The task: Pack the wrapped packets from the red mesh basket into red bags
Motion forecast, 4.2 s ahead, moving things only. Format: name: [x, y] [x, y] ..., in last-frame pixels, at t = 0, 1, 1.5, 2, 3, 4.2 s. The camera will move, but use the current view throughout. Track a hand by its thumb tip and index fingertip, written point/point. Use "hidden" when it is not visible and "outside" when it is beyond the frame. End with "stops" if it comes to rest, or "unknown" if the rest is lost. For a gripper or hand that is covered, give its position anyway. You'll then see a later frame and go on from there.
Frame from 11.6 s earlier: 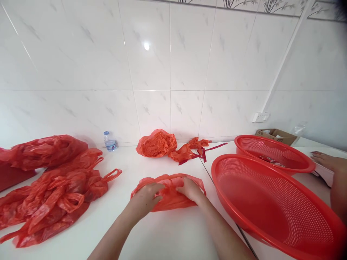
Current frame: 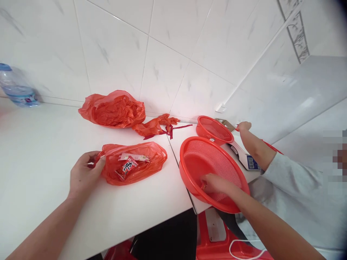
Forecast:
left hand: [105, 158]/[102, 155] [105, 158]/[104, 156] [105, 158]/[104, 156] [105, 158]/[105, 156] [105, 159]/[106, 158] [92, 97]/[91, 101]
right hand: [205, 187]/[208, 186] [179, 154]/[180, 153] unknown

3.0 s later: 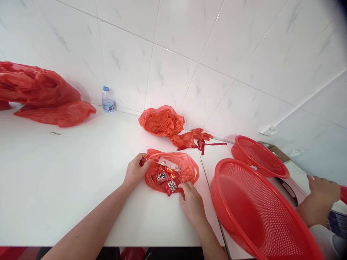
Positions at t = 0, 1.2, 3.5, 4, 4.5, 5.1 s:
red plastic bag: [171, 172] [182, 167] [172, 171] [170, 175] stops
left hand: [149, 160]/[150, 159] [167, 115]/[163, 117] [168, 155]/[170, 161] [166, 158]/[160, 164] [172, 165]/[167, 162] [169, 158]/[171, 156]
right hand: [185, 194]/[179, 189] [238, 158]/[232, 157] [187, 155]/[185, 154] [180, 158]/[172, 159] [170, 161]/[168, 162] [173, 158]/[172, 163]

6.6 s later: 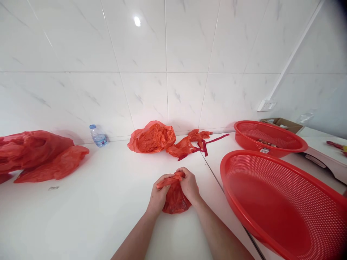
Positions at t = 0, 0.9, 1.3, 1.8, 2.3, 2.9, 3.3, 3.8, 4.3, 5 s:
red plastic bag: [175, 195] [174, 197] [173, 198] [173, 199] [171, 196] [176, 184] [175, 185] [172, 187] [80, 186] [59, 201]
red plastic bag: [181, 148] [181, 148] [181, 148] [181, 148] [181, 148] [181, 148] [181, 148] [181, 148] [181, 148] [188, 144]
left hand: [172, 180]/[175, 176] [169, 179]/[174, 175] [172, 179]/[175, 185] [171, 179]/[177, 180] [166, 177]/[166, 167] [159, 181]/[165, 173] [154, 176]/[146, 165] [168, 182]/[170, 178] [97, 183]/[77, 187] [164, 183]/[167, 176]
right hand: [179, 177]/[175, 175] [179, 178]/[178, 178] [177, 178]/[180, 182] [176, 178]/[176, 181] [178, 173]/[170, 176] [198, 164]/[195, 167] [196, 163]/[194, 166] [180, 171]/[179, 174] [181, 171]/[179, 170] [176, 161]/[173, 150]

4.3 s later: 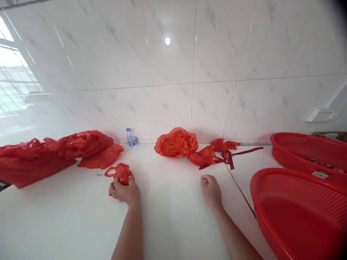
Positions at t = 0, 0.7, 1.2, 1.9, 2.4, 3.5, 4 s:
red plastic bag: [121, 176] [112, 183] stops
red plastic bag: [204, 157] [211, 153] [182, 176] [187, 188] [185, 172] [184, 180] [193, 172]
left hand: [130, 176]/[117, 176] [184, 188]/[188, 182] [165, 172]/[172, 169] [182, 183]/[184, 182] [167, 176]/[163, 178] [180, 180]/[175, 170] [176, 180]/[172, 184]
right hand: [203, 179]/[201, 178] [198, 169]/[196, 157] [173, 203]/[168, 194] [192, 186]/[189, 182] [221, 172]/[219, 180] [192, 186]/[187, 184] [204, 178]/[204, 176]

